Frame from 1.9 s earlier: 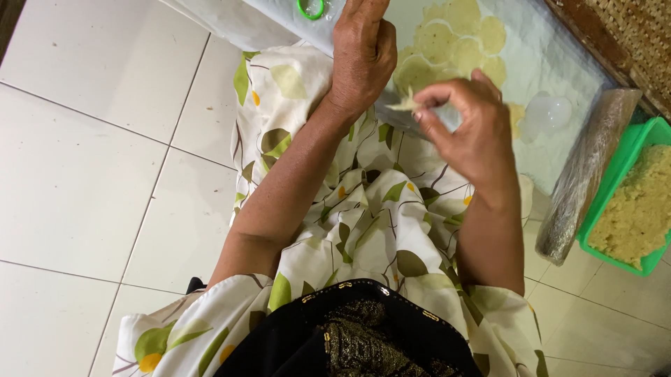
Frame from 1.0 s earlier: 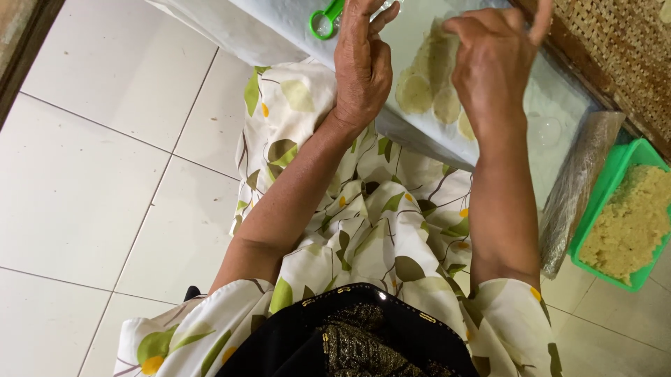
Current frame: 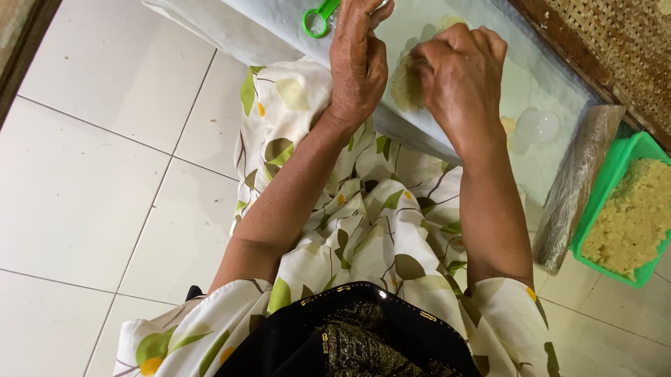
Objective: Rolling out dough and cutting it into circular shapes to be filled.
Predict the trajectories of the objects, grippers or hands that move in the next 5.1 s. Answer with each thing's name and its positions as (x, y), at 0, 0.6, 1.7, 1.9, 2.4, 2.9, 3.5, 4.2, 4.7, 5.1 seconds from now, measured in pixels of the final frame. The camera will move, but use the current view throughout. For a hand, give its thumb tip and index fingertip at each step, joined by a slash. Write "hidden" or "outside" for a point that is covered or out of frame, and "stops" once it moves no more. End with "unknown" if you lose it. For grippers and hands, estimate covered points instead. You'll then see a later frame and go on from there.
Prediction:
small dough scrap: (409, 63) (397, 73) (518, 135) hidden hidden hidden hidden hidden hidden hidden
small dough scrap: hidden hidden hidden hidden hidden (445, 106) (442, 111) (442, 112) (459, 108) (523, 108)
left hand: (369, 42)/outside (367, 43)/outside (368, 42)/outside (371, 42)/(385, 17) (372, 44)/(388, 18) (376, 43)/(388, 23) (374, 43)/(390, 20) (374, 46)/(395, 10) (373, 45)/(390, 21) (373, 47)/(391, 16)
right hand: (427, 70)/(419, 59) (412, 85)/(402, 59) (540, 146)/(542, 135) (549, 148)/(537, 124) (433, 119)/(438, 116) (538, 121)/(538, 116) (454, 117)/(452, 111) (453, 115)/(452, 113) (490, 123)/(478, 114) (550, 132)/(543, 116)

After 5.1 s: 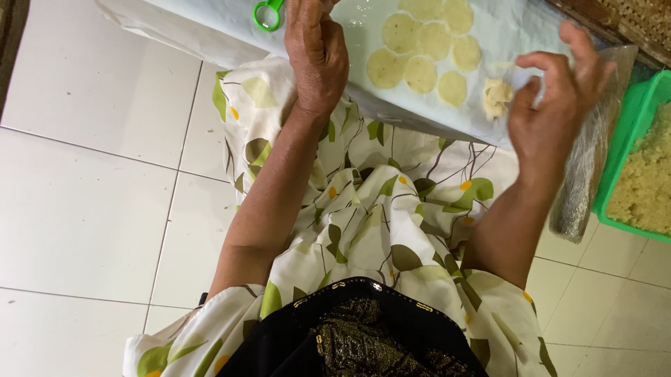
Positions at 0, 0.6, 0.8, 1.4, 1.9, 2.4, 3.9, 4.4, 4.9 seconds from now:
small dough scrap: (504, 65) (514, 81) hidden hidden hidden hidden hidden hidden hidden
small dough scrap: hidden hidden hidden hidden hidden hidden (450, 2) (430, 1) (410, 0)
left hand: (323, 28)/outside (323, 27)/outside (323, 28)/outside (324, 28)/outside (325, 27)/(331, 0) (325, 27)/outside (323, 24)/outside (324, 27)/outside (323, 26)/outside
right hand: (537, 87)/(524, 70) (545, 105)/(535, 85) (557, 105)/(535, 80) (456, 71)/(423, 59) (458, 76)/(423, 58) (451, 76)/(419, 64) (488, 34)/(463, 10) (455, 8)/outside (449, 28)/(417, 12)

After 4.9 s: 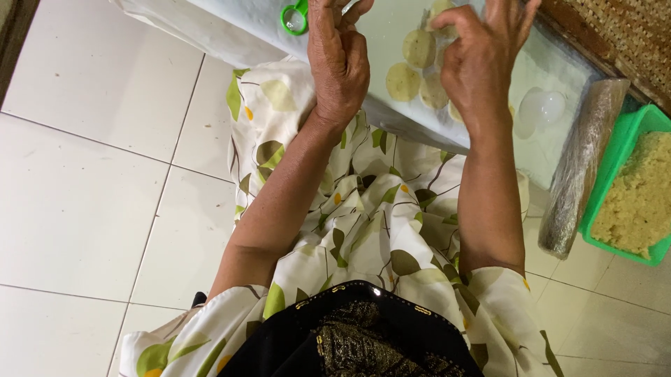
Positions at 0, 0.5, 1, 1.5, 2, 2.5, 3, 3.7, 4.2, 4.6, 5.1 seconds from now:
small dough scrap: (434, 19) (527, 32) (556, 103) (488, 41) (549, 56) (519, 125) hidden hidden hidden hidden hidden
left hand: (349, 34)/outside (354, 35)/outside (356, 39)/outside (359, 41)/outside (357, 39)/outside (358, 42)/outside (358, 44)/(381, 2) (359, 45)/(380, 4) (366, 47)/(398, 4) stops
right hand: (468, 49)/(441, 31) (543, 42)/(541, 42) (572, 98)/(570, 94) (498, 51)/(505, 42) (561, 70)/(572, 53) (533, 134)/(532, 122) (538, 138)/(545, 135) (556, 153)/(542, 129) (570, 94)/(568, 44) (585, 82)/(587, 37) (590, 68)/(577, 54)

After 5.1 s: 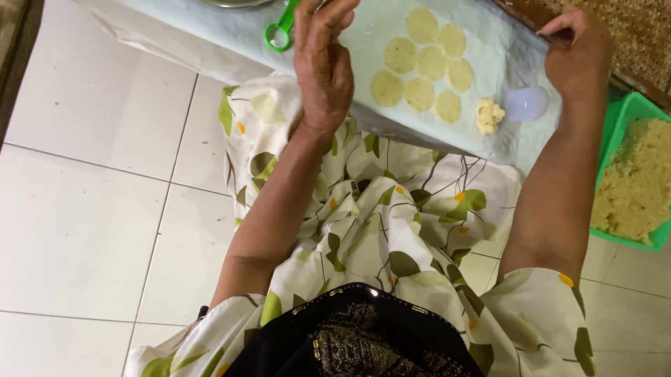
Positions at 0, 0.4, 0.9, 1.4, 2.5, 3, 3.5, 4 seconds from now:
left hand: (331, 50)/(353, 1) (332, 51)/(352, 2) (330, 53)/outside (337, 52)/outside (324, 65)/(354, 14) (336, 59)/(375, 12) (335, 57)/(370, 18) (334, 53)/(368, 11)
right hand: (568, 48)/(552, 36) (561, 41)/(551, 31) (564, 56)/(557, 12) (537, 19)/outside unknown

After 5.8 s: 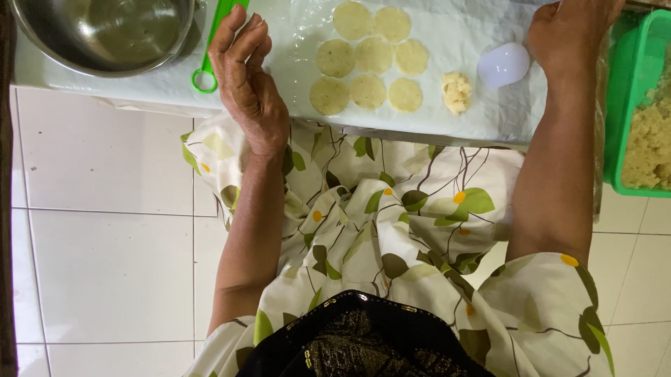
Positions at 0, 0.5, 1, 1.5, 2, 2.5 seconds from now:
left hand: (257, 86)/(261, 28) (256, 83)/(259, 28) (254, 80)/(257, 29) (254, 78)/(251, 36) (254, 78)/(247, 42) (254, 78)/(247, 41)

